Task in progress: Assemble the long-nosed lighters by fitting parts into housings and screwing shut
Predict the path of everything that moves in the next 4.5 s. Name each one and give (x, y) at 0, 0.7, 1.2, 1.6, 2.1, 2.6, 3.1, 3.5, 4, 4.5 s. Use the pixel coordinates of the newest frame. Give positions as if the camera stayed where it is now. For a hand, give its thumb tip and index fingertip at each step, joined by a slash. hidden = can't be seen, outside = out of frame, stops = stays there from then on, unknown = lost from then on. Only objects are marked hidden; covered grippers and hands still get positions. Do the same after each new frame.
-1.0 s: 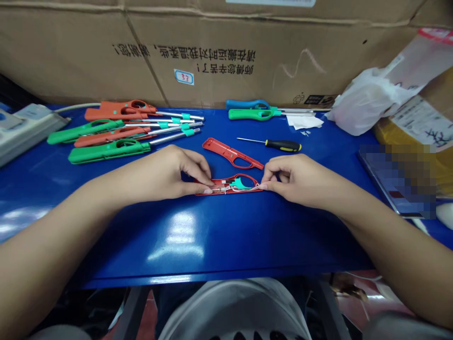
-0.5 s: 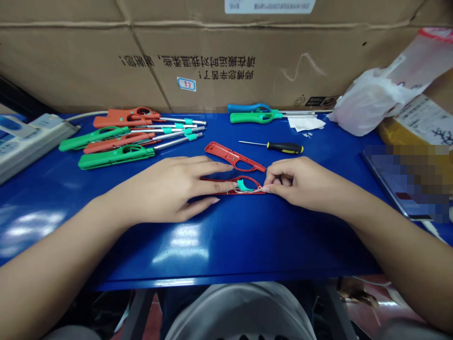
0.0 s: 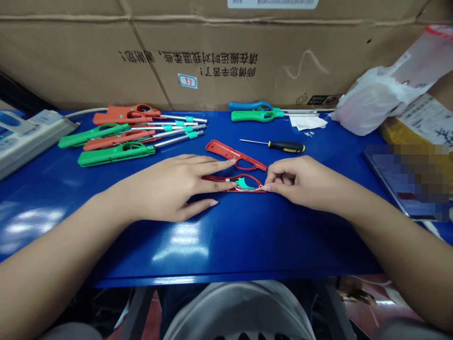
red long-nosed lighter body with internal parts: (236, 185) (236, 184) (239, 185) (244, 187) (244, 187) (247, 194) (245, 195) (245, 196) (243, 193) (240, 190)
red lighter housing cover: (234, 155) (234, 155) (238, 156) (242, 140) (240, 170) (241, 184) (241, 188) (242, 190) (240, 187) (238, 184)
left hand: (213, 201)/(239, 188) (218, 185)/(226, 173) (233, 158)/(242, 149) (235, 153)/(234, 149) (237, 183)/(235, 164) (240, 196)/(240, 182) (236, 199)/(246, 185) (233, 198)/(240, 190) (233, 194)/(229, 195) (221, 192)/(221, 191)
right hand: (265, 184)/(271, 193) (266, 185)/(273, 190) (268, 188)/(274, 191) (278, 150)/(282, 153) (272, 180)/(271, 175) (280, 191)/(276, 190) (283, 193)/(278, 194) (283, 196)/(285, 199) (279, 195)/(282, 197) (280, 191)/(282, 191)

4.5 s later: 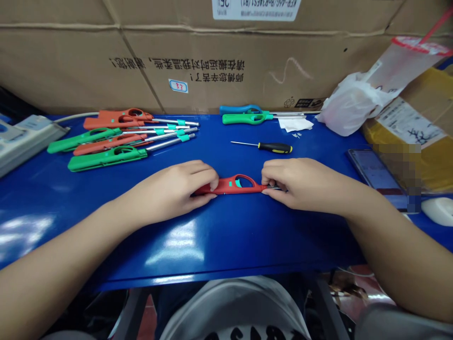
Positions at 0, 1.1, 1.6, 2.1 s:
left hand: (211, 193)/(212, 192) (215, 194)/(216, 193) (220, 187)/(224, 178) (220, 187)/(224, 179)
right hand: (269, 190)/(270, 191) (268, 190)/(271, 190) (265, 186)/(268, 185) (260, 182)/(269, 182)

